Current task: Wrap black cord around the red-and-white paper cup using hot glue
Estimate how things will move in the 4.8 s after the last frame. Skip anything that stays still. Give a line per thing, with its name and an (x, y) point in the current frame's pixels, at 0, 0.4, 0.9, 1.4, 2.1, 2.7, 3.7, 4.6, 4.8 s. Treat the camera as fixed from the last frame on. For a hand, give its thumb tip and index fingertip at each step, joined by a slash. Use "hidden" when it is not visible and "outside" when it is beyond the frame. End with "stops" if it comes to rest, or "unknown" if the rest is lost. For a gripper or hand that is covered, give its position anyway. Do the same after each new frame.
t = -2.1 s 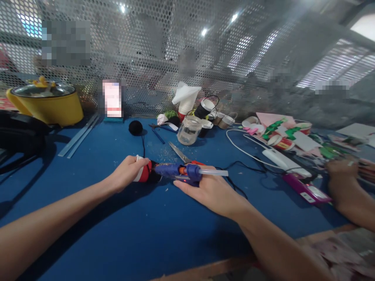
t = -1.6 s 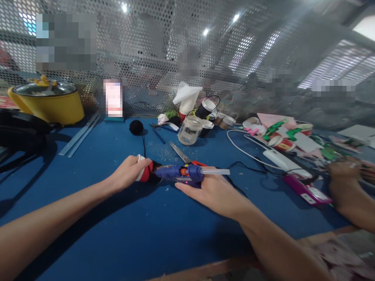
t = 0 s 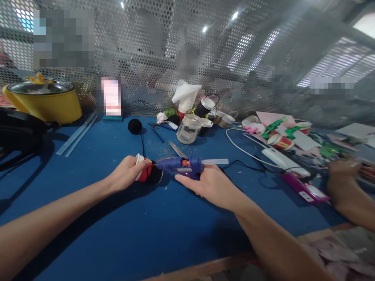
blue hot glue gun: (183, 166) (183, 168) (180, 175) (183, 163) (182, 158) (181, 170) (195, 128) (195, 114) (202, 119)
left hand: (151, 161)/(139, 172) (151, 161)/(140, 172) (150, 160)/(144, 172) (150, 160)/(138, 173) (149, 161)/(138, 174) (149, 159)/(140, 173) (149, 163)/(137, 175) (149, 164)/(138, 177) (152, 169)/(144, 182)
right hand: (180, 174)/(177, 174) (180, 177)/(178, 176) (177, 184)/(177, 185) (179, 172)/(188, 185) (176, 168)/(187, 177) (178, 180)/(178, 184) (197, 131)/(197, 138) (192, 121)/(194, 125) (151, 154)/(155, 171)

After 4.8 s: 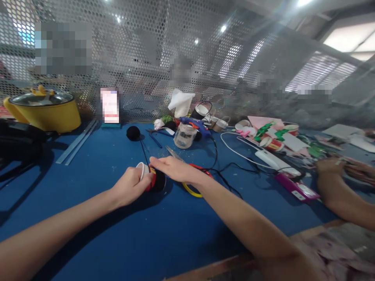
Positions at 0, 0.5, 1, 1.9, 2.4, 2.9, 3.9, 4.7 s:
red-and-white paper cup: (152, 179) (153, 182) (156, 187) (159, 185) (159, 185) (155, 178) (152, 176) (151, 176)
black cord: (144, 151) (163, 160) (163, 163) (156, 161) (155, 161) (152, 158) (146, 151) (146, 151)
left hand: (152, 175)/(145, 188) (152, 169)/(151, 180) (156, 174)/(154, 185) (156, 179)/(144, 193) (156, 181)/(143, 196) (151, 168)/(150, 179) (155, 164)/(155, 174) (153, 164)/(152, 172)
right hand: (151, 160)/(155, 176) (166, 151)/(163, 155) (164, 152)/(163, 157) (158, 161)/(159, 167) (155, 165)/(159, 172) (161, 155)/(157, 164) (158, 189)/(157, 165) (156, 190)/(157, 166)

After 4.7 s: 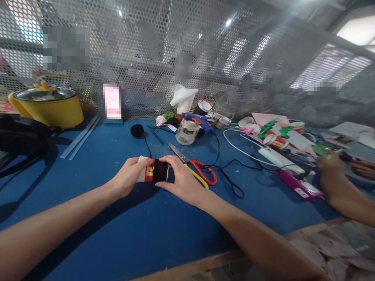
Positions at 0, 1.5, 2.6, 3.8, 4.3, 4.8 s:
blue hot glue gun: (199, 121) (190, 155) (180, 177) (183, 173) (184, 170) (186, 166)
left hand: (155, 159)/(154, 167) (146, 158)/(145, 166) (149, 161)/(148, 170) (151, 163)/(149, 172) (151, 164)/(147, 174) (149, 165)/(145, 174)
right hand: (158, 184)/(159, 161) (186, 165)/(186, 170) (177, 184)/(181, 184) (179, 181)/(182, 185) (180, 178)/(178, 175) (181, 175)/(178, 171)

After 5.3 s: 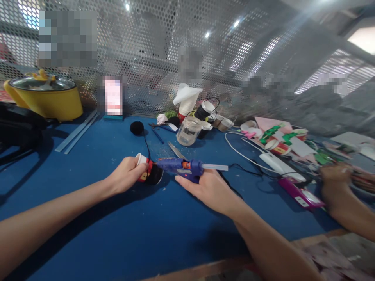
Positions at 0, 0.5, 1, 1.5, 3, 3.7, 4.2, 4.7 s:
blue hot glue gun: (184, 167) (181, 175) (180, 179) (182, 167) (182, 174) (179, 177) (198, 142) (201, 112)
right hand: (179, 177)/(177, 172) (178, 183)/(179, 185) (177, 187)/(177, 188) (178, 175)/(176, 175) (178, 182)/(177, 183) (177, 186)/(175, 186) (194, 154)/(200, 159) (196, 116)/(198, 122)

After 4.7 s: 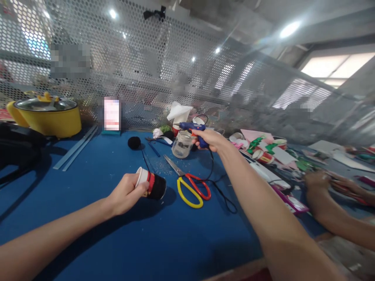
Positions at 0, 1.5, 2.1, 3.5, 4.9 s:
red-and-white paper cup: (151, 184) (152, 189) (156, 192) (149, 181) (149, 182)
black cord: (144, 158) (161, 168) (160, 167) (142, 159) (142, 159)
left hand: (148, 182)/(141, 192) (148, 178)/(147, 186) (153, 184)/(148, 196) (145, 170)/(149, 175) (152, 176)/(142, 187)
right hand: (190, 132)/(192, 137) (165, 158)/(164, 163) (159, 164)/(162, 171) (150, 191)/(154, 165) (201, 134)/(195, 144)

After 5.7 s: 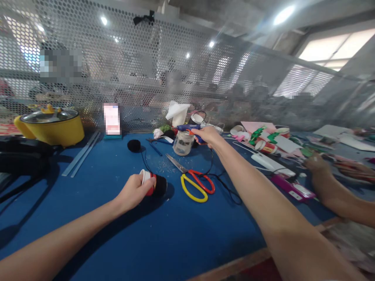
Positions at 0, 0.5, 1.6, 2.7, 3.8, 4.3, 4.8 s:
blue hot glue gun: (192, 130) (195, 145) (180, 181) (180, 189) (183, 179) stops
left hand: (155, 179)/(146, 190) (155, 176)/(145, 187) (150, 172)/(148, 184) stops
right hand: (191, 130)/(195, 135) (189, 158)/(186, 158) (179, 190)/(180, 189) (179, 195)/(185, 198) (180, 187)/(179, 184) (180, 189)/(180, 188) (180, 189)/(183, 191)

